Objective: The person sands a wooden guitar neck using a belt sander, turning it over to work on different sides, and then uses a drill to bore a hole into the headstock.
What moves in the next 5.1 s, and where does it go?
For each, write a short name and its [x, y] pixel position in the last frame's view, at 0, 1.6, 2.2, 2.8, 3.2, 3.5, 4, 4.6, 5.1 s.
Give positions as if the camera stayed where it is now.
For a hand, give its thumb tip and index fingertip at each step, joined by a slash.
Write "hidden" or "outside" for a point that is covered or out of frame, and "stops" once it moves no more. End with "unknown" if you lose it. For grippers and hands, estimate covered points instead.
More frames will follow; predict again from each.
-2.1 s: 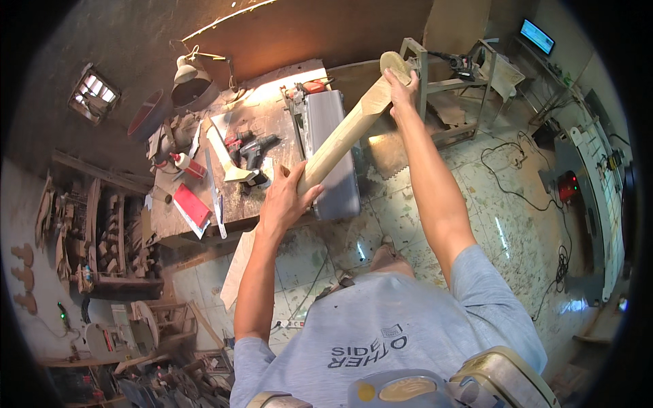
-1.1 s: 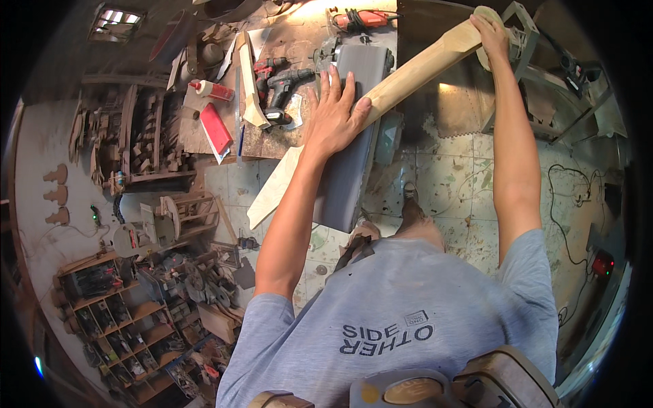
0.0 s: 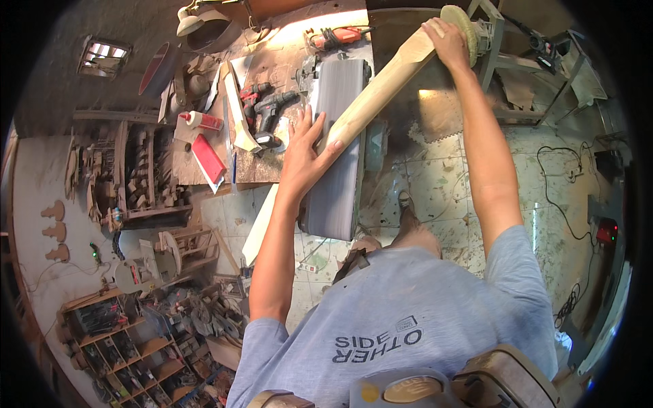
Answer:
wooden guitar neck with blue vine inlay: [337, 141] [342, 133] [353, 127] [317, 153] [289, 193] [281, 210] [310, 172] [362, 117] [357, 120]
left hand: [341, 145]/[321, 113] [344, 153]/[336, 113] [360, 143]/[349, 102] [308, 184]/[298, 145] [281, 233]/[270, 196] [271, 251]/[263, 218] [297, 196]/[293, 161] [360, 131]/[355, 97] [356, 133]/[350, 99]
right hand: [424, 25]/[435, 18] [448, 34]/[458, 25] [456, 27]/[465, 19] [401, 44]/[413, 32] [352, 74]/[362, 58] [333, 93]/[344, 75] [411, 63]/[423, 50] [473, 37]/[483, 30] [451, 29]/[467, 21]

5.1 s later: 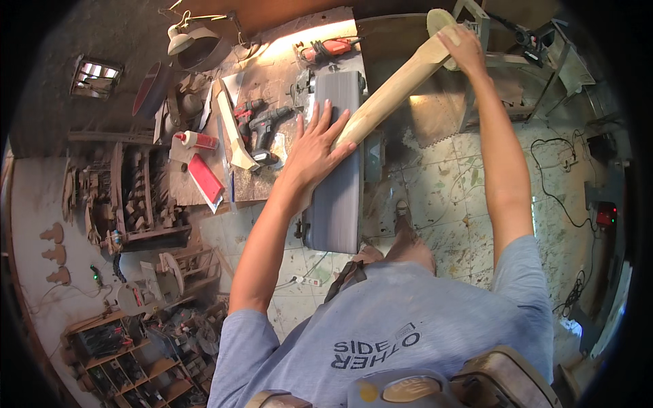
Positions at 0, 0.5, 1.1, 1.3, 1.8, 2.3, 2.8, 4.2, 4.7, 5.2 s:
wooden guitar neck with blue vine inlay: [353, 133] [319, 165] [286, 207] [286, 209] [255, 233] [279, 237] [316, 261] [340, 307] [303, 286] [305, 267]
left hand: [353, 146]/[345, 112] [315, 184]/[306, 150] [284, 244]/[270, 206] [287, 252]/[266, 210] [260, 290]/[260, 250] [309, 294]/[301, 247] [330, 327]/[328, 285] [340, 350]/[334, 339] [206, 176]/[251, 167] [227, 118]/[271, 113]
right hand: [438, 34]/[453, 23] [394, 52]/[410, 36] [339, 93]/[357, 75] [329, 105]/[348, 82] [415, 146]/[424, 121] [369, 288]/[379, 268] [361, 309]/[369, 290] [371, 293]/[381, 284] [334, 340]/[339, 323] [313, 348]/[322, 330]

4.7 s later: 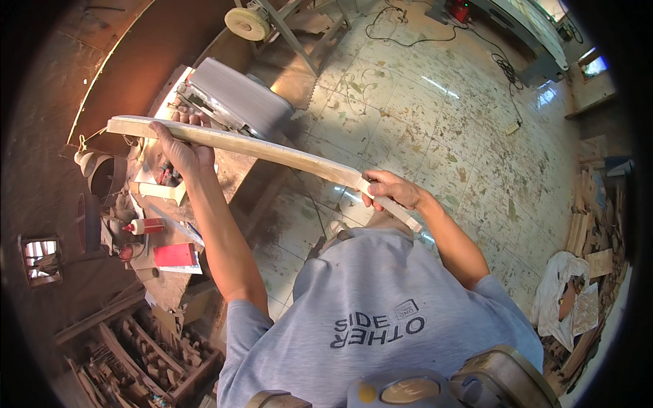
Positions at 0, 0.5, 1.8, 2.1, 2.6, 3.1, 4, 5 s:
wooden guitar neck with blue vine inlay: [281, 155] [269, 148] [230, 157] [247, 123] [256, 81] [248, 96] [240, 92] [278, 116]
left hand: [148, 130]/[178, 114] [147, 124]/[173, 104] [159, 129]/[173, 107] [161, 92]/[181, 78] [140, 106]/[153, 101] [229, 63]/[220, 57] [232, 63]/[227, 53] [270, 80]/[260, 67]
right hand: [369, 189]/[361, 193] [348, 183]/[343, 182] [310, 183]/[287, 203] [335, 149]/[318, 174] [340, 141]/[327, 107] [317, 149]/[308, 113] [289, 147]/[289, 108] [358, 197]/[355, 148]

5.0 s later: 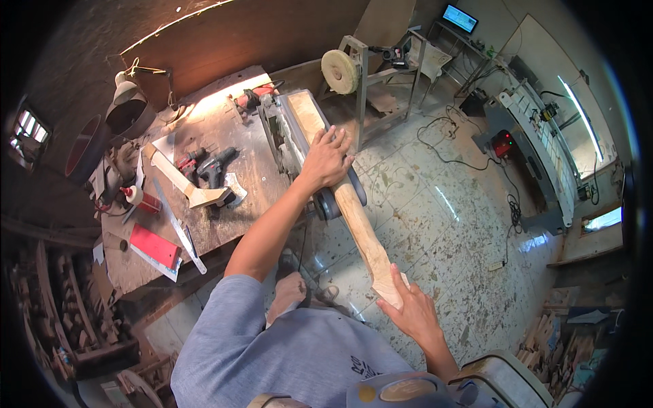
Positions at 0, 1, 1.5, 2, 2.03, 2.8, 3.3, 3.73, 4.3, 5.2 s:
wooden guitar neck with blue vine inlay: [346, 198] [333, 157] [314, 140] [312, 142] [315, 143] [346, 194] [350, 201] [344, 182] [312, 143] [333, 165]
left hand: [352, 156]/[348, 136] [331, 117]/[327, 99] [318, 100]/[316, 83] [317, 102]/[314, 86] [318, 103]/[315, 87] [350, 150]/[344, 129] [354, 161]/[347, 138] [345, 138]/[339, 117] [317, 103]/[313, 86] [339, 128]/[333, 108]
right hand: [381, 304]/[397, 264] [361, 244]/[375, 206] [339, 218]/[354, 182] [338, 223]/[354, 187] [339, 225]/[356, 188] [380, 298]/[397, 258] [381, 309]/[398, 270] [375, 279]/[391, 240] [340, 225]/[353, 187] [365, 266]/[381, 225]

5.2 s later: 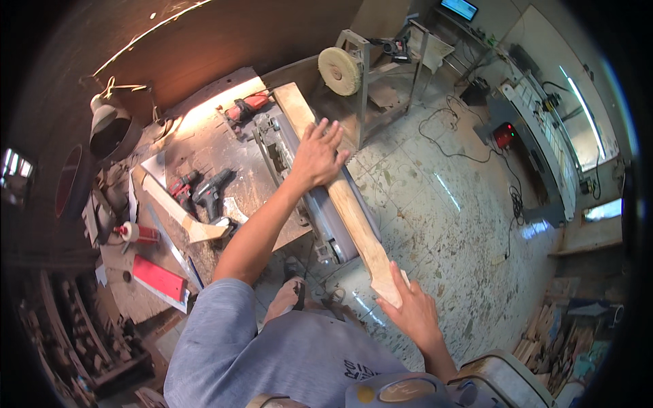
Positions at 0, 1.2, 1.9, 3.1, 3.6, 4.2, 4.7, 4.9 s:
wooden guitar neck with blue vine inlay: [344, 199] [322, 161] [338, 190] [300, 263] [275, 255] [259, 260] [237, 239] [239, 233]
left hand: [348, 152]/[340, 127] [320, 111]/[314, 92] [341, 145]/[336, 122] [230, 236]/[272, 201] [193, 227]/[233, 198] [185, 189]/[220, 178] [204, 168]/[224, 167] [204, 169]/[224, 168]
right hand: [380, 305]/[396, 263] [354, 249]/[369, 210] [374, 296]/[390, 256] [401, 340]/[365, 340] [366, 310]/[340, 319] [322, 339]/[305, 333] [276, 354]/[263, 335] [280, 349]/[266, 328]

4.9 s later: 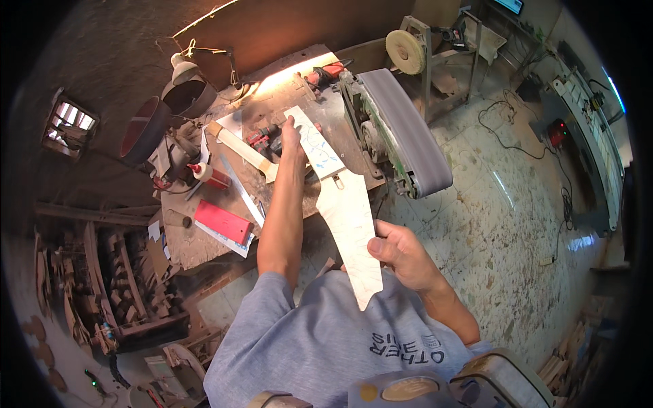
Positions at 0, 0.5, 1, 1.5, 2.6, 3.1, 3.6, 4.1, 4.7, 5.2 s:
wooden guitar neck with blue vine inlay: [324, 159] [344, 191] [329, 294] [329, 395] outside outside [352, 403] [318, 363] [269, 337] [224, 323]
left hand: [288, 115]/[306, 117] [259, 133]/[281, 124] [253, 297]/[272, 282] outside outside outside [360, 400]/[352, 404] [329, 363]/[318, 367] [259, 326]/[266, 326] [201, 298]/[208, 300]
right hand: [367, 242]/[348, 234] [422, 267]/[408, 262] [422, 278]/[415, 275] [456, 250]/[461, 250] [458, 294]/[461, 290] [425, 296]/[426, 292] [468, 281]/[471, 280] [427, 278]/[429, 278] [394, 258]/[398, 260] [363, 279]/[369, 279]

